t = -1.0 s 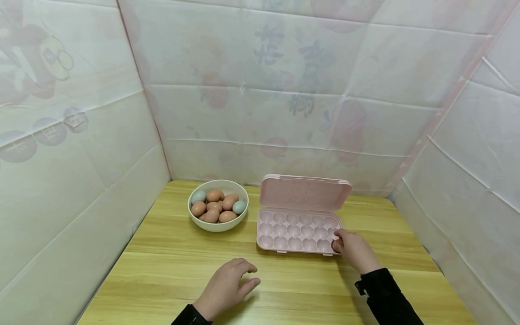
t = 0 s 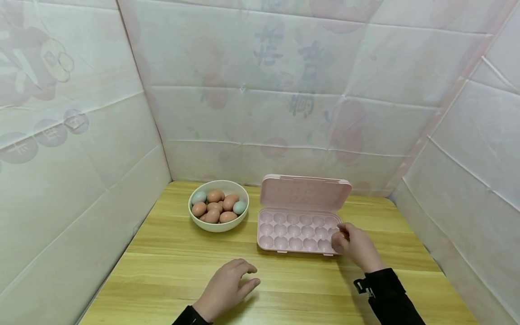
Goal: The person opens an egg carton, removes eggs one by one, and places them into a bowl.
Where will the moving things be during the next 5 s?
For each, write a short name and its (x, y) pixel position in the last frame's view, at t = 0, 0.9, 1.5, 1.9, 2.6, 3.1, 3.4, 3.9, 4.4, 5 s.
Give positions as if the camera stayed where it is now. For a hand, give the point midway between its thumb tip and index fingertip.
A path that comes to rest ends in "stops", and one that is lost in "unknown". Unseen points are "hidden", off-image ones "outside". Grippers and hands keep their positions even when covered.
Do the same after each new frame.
brown egg: (338, 240) (334, 235) (329, 231) (330, 225) (328, 225) (324, 227) (322, 227) (316, 227) (308, 226) (300, 228)
right hand: (335, 234) (333, 231) (330, 225) (335, 223) (333, 222) (329, 223) (327, 224) (321, 225) (312, 225) (303, 227)

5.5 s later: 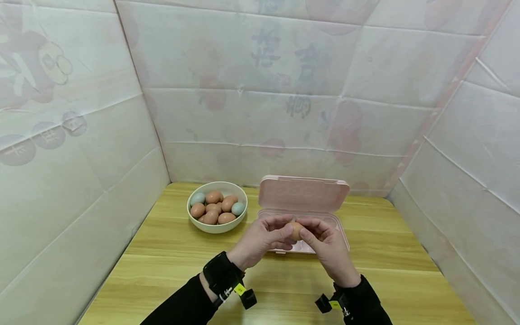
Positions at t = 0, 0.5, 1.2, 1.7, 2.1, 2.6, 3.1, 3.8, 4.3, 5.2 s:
brown egg: (295, 231) (291, 232) (291, 233) (290, 233) (288, 231) (281, 228) (265, 218) (242, 206) (229, 194) (235, 191)
left hand: (290, 225) (292, 231) (293, 233) (293, 233) (289, 232) (281, 228) (264, 219) (241, 207) (228, 194) (233, 191)
right hand: (297, 229) (294, 231) (294, 232) (295, 232) (297, 232) (299, 233) (300, 235) (304, 241) (302, 244) (296, 242)

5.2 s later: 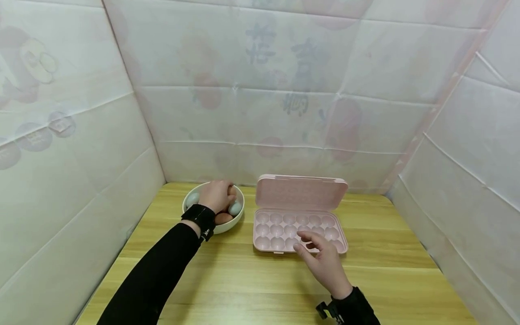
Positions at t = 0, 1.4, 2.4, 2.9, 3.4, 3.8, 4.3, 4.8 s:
left hand: (229, 191) (229, 195) (228, 200) (228, 205) unknown
right hand: (294, 243) (278, 249) (274, 256) stops

